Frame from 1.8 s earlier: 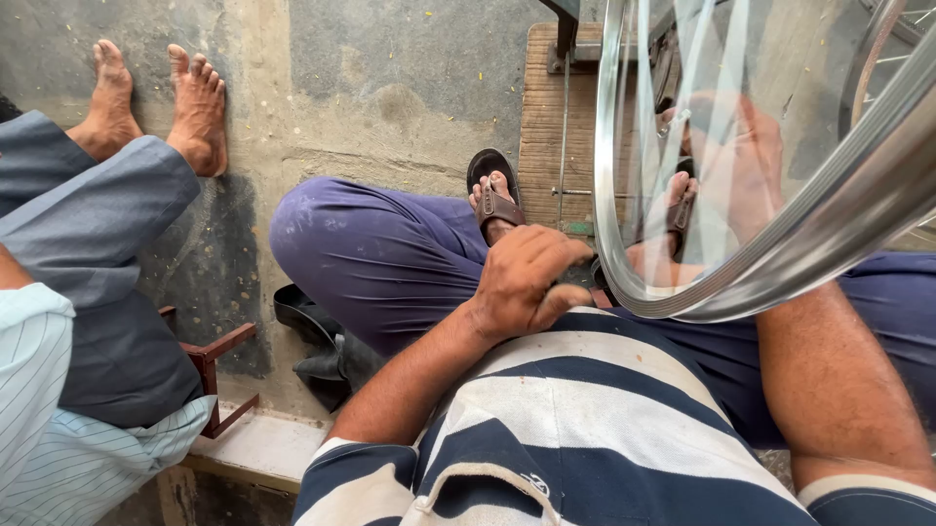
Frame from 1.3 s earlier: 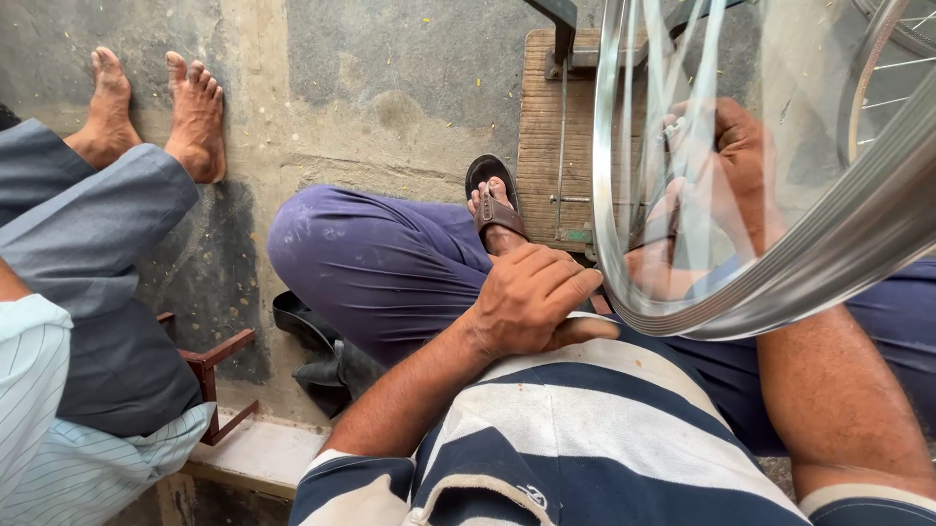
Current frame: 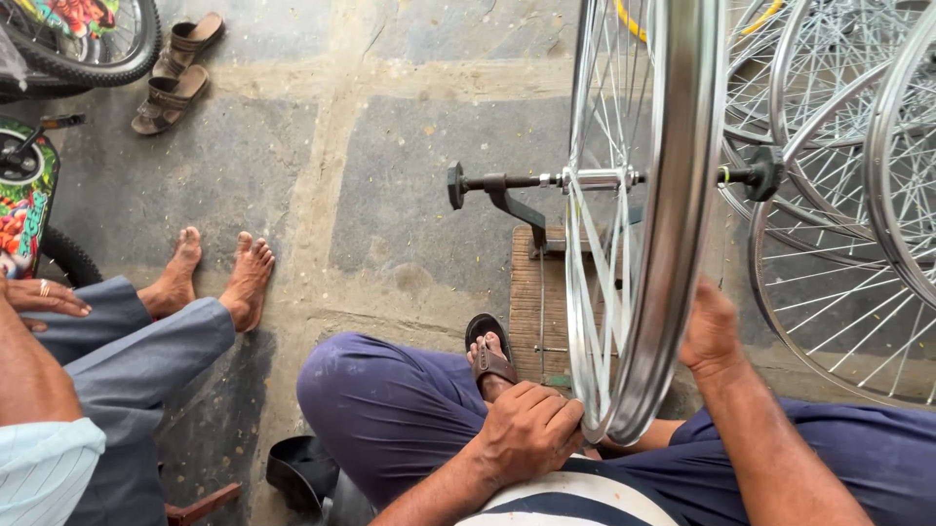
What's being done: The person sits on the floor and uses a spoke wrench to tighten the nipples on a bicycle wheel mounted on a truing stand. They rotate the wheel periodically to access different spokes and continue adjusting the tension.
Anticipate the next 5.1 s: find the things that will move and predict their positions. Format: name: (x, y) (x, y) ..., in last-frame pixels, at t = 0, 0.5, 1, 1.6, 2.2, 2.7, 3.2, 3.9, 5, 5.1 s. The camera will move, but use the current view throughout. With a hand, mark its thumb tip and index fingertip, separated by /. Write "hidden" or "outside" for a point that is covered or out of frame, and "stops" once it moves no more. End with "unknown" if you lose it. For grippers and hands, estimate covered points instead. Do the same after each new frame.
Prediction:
silver spoked bicycle wheel: (643, 197) (672, 262) (671, 303) (685, 332) (686, 336) (680, 337) (683, 330) (663, 317) stops
small round metal spoke wrench: (633, 305) (630, 318) (628, 330) (638, 301) (632, 298) (633, 299) (613, 312) (608, 324) (621, 313) (619, 316)
left hand: (588, 426)/(575, 410) (580, 416)/(576, 395) (584, 443)/(567, 390) (573, 289)/(573, 266) (578, 299)/(566, 255) (575, 298)/(575, 273) (598, 316)/(587, 272) (606, 316)/(597, 266) stops
right hand: (696, 280)/(669, 269) (630, 309)/(622, 317) (619, 329)/(625, 337) (632, 306)/(634, 300) (631, 305)/(630, 298) (628, 302)/(633, 300) (611, 314)/(607, 303) (581, 330)/(586, 324) (605, 318)/(606, 314) (599, 315)/(602, 315)

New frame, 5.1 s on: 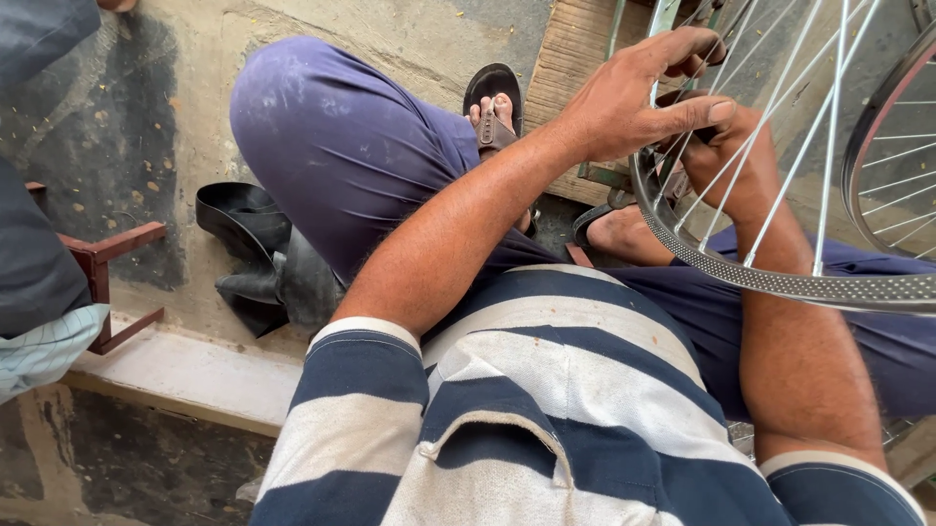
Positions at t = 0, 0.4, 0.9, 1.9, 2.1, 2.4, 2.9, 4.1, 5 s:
silver spoked bicycle wheel: (782, 146) (782, 145) (783, 149) (790, 154) (784, 162) (798, 164) (900, 166) (801, 175) (801, 174)
small round metal spoke wrench: (699, 129) (693, 135) (695, 136) (661, 155) (650, 161) (655, 153) (755, 79) (745, 91) (734, 88)
left hand: (716, 121)/(713, 42) (718, 117)/(716, 45) (719, 115)/(718, 47) (709, 118)/(700, 38) (698, 118)/(688, 44) (704, 117)/(696, 47) (780, 315)/(788, 269) (642, 232)/(650, 202) (638, 230)/(649, 203)
right hand: (674, 121)/(675, 123) (667, 125)/(672, 137) (671, 120)/(675, 130) (678, 161)/(663, 137) (663, 169)/(649, 146) (653, 175)/(651, 145) (752, 86)/(759, 64) (730, 102)/(744, 79) (721, 98)/(729, 88)

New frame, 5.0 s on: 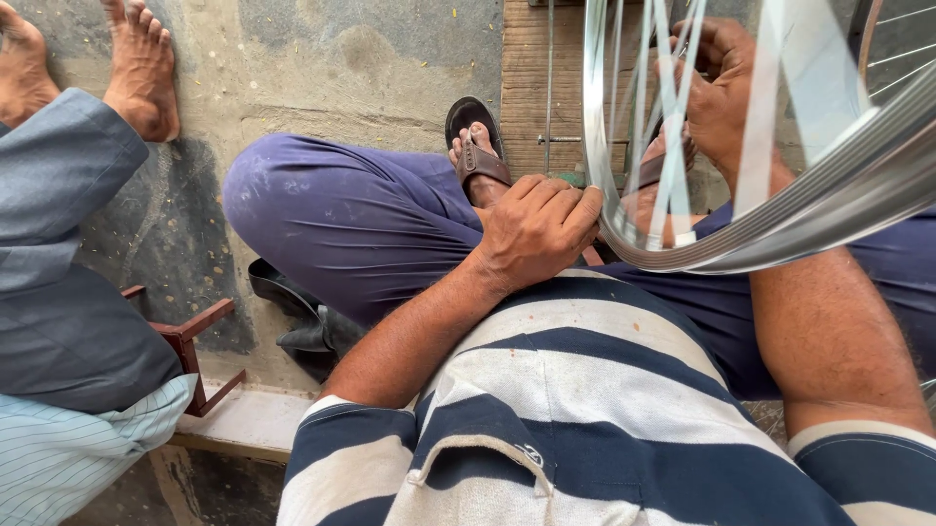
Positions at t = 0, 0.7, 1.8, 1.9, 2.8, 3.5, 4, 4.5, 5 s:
silver spoked bicycle wheel: (743, 124) (747, 120) (757, 75) (768, 58) outside (810, 36) (798, 60) (777, 77) (755, 95)
small round metal spoke wrench: (677, 48) (676, 47) (634, 95) (634, 92) (630, 101) (634, 108) (633, 105) (651, 68) (677, 61)
left hand: (597, 217)/(595, 190) (607, 230)/(599, 206) (607, 36)/(598, 2) (615, 23)/outside (627, 66)/(636, 35) (630, 65)/(639, 36) (629, 65)/(641, 28) (608, 55)/(611, 31) (633, 241)/(644, 198)
right hand: (664, 62)/(675, 48) (663, 64)/(676, 39) (631, 113)/(631, 67) (628, 111)/(627, 63) (605, 132)/(621, 96) (607, 147)/(639, 98) (612, 130)/(625, 104) (635, 92)/(644, 51) (649, 82)/(666, 43)

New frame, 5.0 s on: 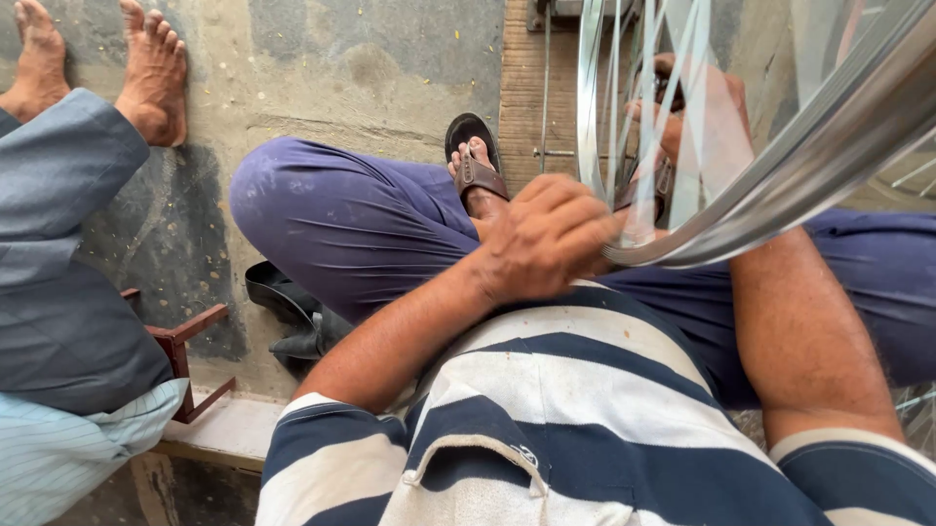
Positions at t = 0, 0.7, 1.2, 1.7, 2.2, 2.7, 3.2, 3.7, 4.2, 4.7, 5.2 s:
silver spoked bicycle wheel: (731, 120) (729, 131) (730, 135) (730, 137) (730, 139) (730, 139) stops
left hand: (619, 250)/(629, 209) (589, 226)/(585, 197) (591, 226)/(588, 197) (596, 229)/(588, 198) (592, 223)/(588, 200) (636, 274)/(617, 237) (588, 224)/(579, 206) (551, 171)/(554, 164) (557, 148)/(556, 153) (555, 143)/(562, 144) (550, 143)/(563, 127)

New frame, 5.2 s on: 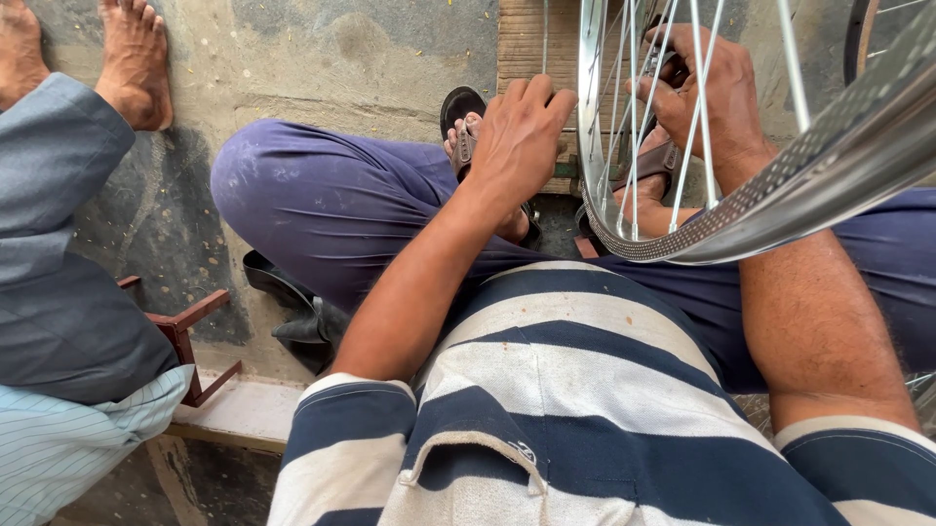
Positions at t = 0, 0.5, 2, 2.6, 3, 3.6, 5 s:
silver spoked bicycle wheel: (739, 120) (741, 123) (744, 120) (742, 115) outside outside outside
small round metal spoke wrench: (665, 66) (663, 70) (612, 110) (597, 114) (620, 112) (599, 99) (614, 108)
left hand: (549, 120)/(563, 102) (613, 249)/(602, 220) (600, 232)/(594, 201) (599, 232)/(595, 199) (600, 230)/(594, 213) (607, 229)/(594, 207) (616, 227)/(605, 205)
right hand: (638, 86)/(659, 46) (637, 87)/(657, 48) (607, 140)/(611, 98) (584, 139)/(593, 96) (601, 121)/(615, 91) (589, 125)/(599, 79) (596, 125)/(604, 93)

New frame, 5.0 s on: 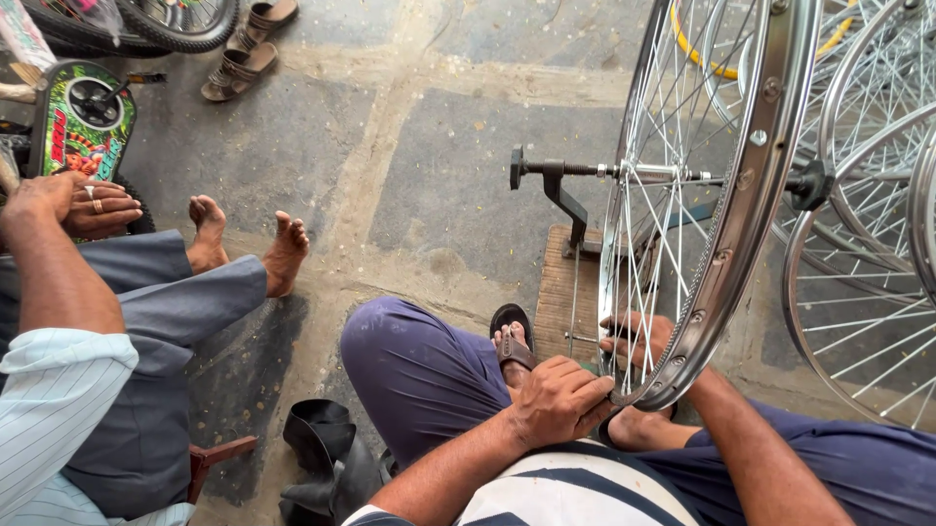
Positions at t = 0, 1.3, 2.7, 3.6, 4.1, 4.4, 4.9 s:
silver spoked bicycle wheel: (702, 178) (689, 325) (685, 333) (683, 336) (679, 332) (674, 326) (692, 346)
small round metal spoke wrench: (614, 335) (611, 331) (603, 334) (610, 331) (609, 331) (634, 305) (640, 303)
left hand: (617, 403)/(608, 385) (606, 409)/(604, 384) (611, 413)/(608, 385) (607, 411)/(605, 383) (621, 427)/(606, 379) (642, 431)/(627, 393) (597, 405)/(594, 378)
right hand: (602, 343)/(607, 325) (615, 335)/(607, 324) (607, 338)/(604, 321) (604, 344)/(616, 327) (601, 341)/(615, 322) (623, 311)/(638, 304) (628, 314)/(644, 302)

